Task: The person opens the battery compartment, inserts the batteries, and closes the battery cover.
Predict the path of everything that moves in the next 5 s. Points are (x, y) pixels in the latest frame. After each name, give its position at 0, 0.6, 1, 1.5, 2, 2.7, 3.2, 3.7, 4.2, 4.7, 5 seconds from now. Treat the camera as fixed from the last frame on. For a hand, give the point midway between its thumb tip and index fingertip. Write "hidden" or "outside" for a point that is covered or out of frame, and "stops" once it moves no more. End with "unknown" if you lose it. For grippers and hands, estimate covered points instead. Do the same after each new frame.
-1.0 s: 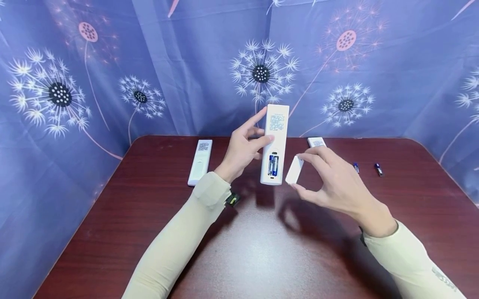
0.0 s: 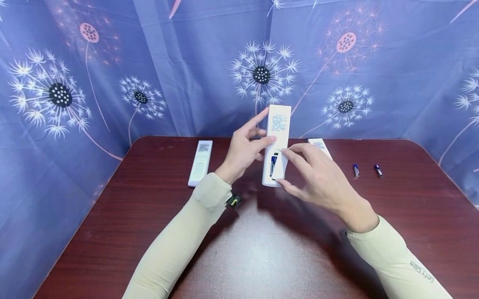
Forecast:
white remote control: (276, 145) (277, 147) (275, 144) (281, 146) (283, 147) (285, 148) (285, 149) (283, 148) (273, 147) (265, 148) (259, 151)
white battery cover: (280, 166) (279, 168) (277, 164) (281, 168) (281, 170) (283, 172) (282, 171) (281, 171) (272, 168) (264, 167) (258, 168)
left hand: (275, 123) (276, 125) (272, 122) (278, 123) (280, 124) (283, 126) (283, 126) (281, 125) (271, 125) (262, 131) (257, 135)
right hand: (284, 165) (279, 166) (281, 164) (289, 154) (294, 145) stops

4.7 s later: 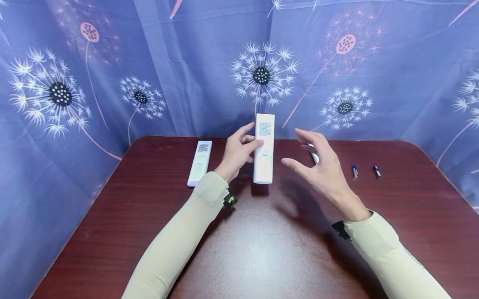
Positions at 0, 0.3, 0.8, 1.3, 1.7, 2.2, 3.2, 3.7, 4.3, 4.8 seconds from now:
white remote control: (264, 149) (259, 151) (255, 154) (253, 160) (252, 165) (251, 167) stops
white battery cover: (263, 167) (258, 168) (255, 170) (253, 175) (251, 179) stops
left hand: (262, 132) (256, 136) (253, 140) (252, 148) (251, 154) (250, 156) (245, 157) (257, 149) (297, 151) (316, 161)
right hand: (292, 146) (295, 144) (296, 145) (296, 146) (296, 146) (298, 145) (300, 145) (303, 144) (308, 142) (315, 139)

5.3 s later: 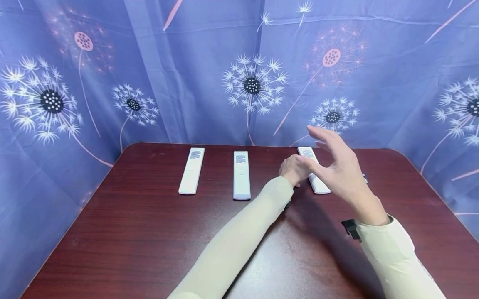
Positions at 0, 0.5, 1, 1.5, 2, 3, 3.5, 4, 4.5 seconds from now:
white remote control: (314, 169) (314, 169) (314, 169) (314, 169) (318, 169) (319, 170) (318, 165) (317, 147) (308, 144)
white battery cover: (318, 182) (318, 182) (318, 182) (318, 182) (318, 181) (312, 183) (308, 179) (309, 166) (300, 165)
right hand: (307, 145) (312, 147) (321, 150) (333, 156) (338, 158) (344, 162) (341, 160) (339, 159) (333, 157)

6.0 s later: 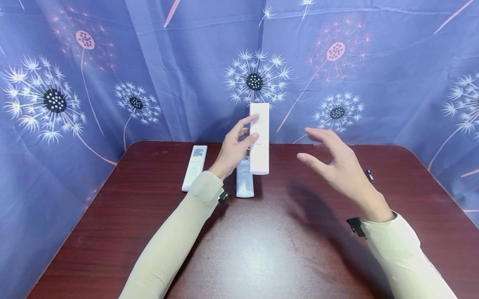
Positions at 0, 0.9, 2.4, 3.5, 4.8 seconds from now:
white remote control: (260, 139) (260, 140) (266, 143) stops
white battery cover: (260, 159) (262, 161) (266, 164) stops
left hand: (260, 125) (260, 124) (266, 124) (268, 125) (270, 126)
right hand: (305, 144) (295, 146) (272, 162) stops

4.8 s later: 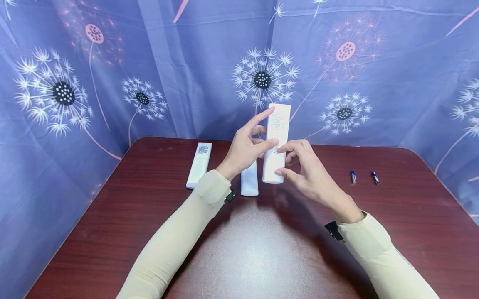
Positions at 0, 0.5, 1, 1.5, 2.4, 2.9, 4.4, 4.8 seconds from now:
white battery cover: (275, 164) (275, 164) (276, 163) (277, 165) (277, 164) (277, 164) (305, 178) (304, 193)
left hand: (278, 124) (279, 126) (277, 124) (277, 123) (276, 123) (274, 122) (269, 119) (269, 119)
right hand: (281, 163) (282, 163) (284, 162) (284, 156) (280, 159) (282, 157) (307, 171) (306, 185)

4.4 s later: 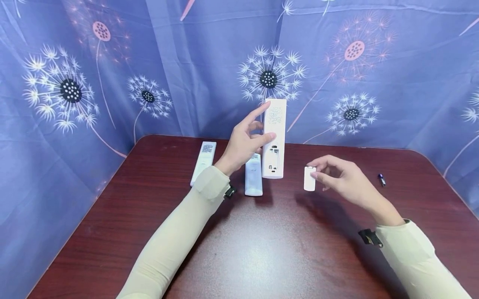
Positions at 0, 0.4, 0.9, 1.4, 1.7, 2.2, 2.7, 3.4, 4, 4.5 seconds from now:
white battery cover: (310, 179) (309, 194) (310, 199) stops
blue battery: (360, 178) (360, 178) (360, 178) (360, 178) (360, 178) (360, 178) (360, 178) (360, 178) (359, 179) (341, 166)
right hand: (313, 172) (311, 186) (314, 190) (320, 187) (337, 175) (360, 172) (362, 176) (362, 180) (360, 179) (341, 167)

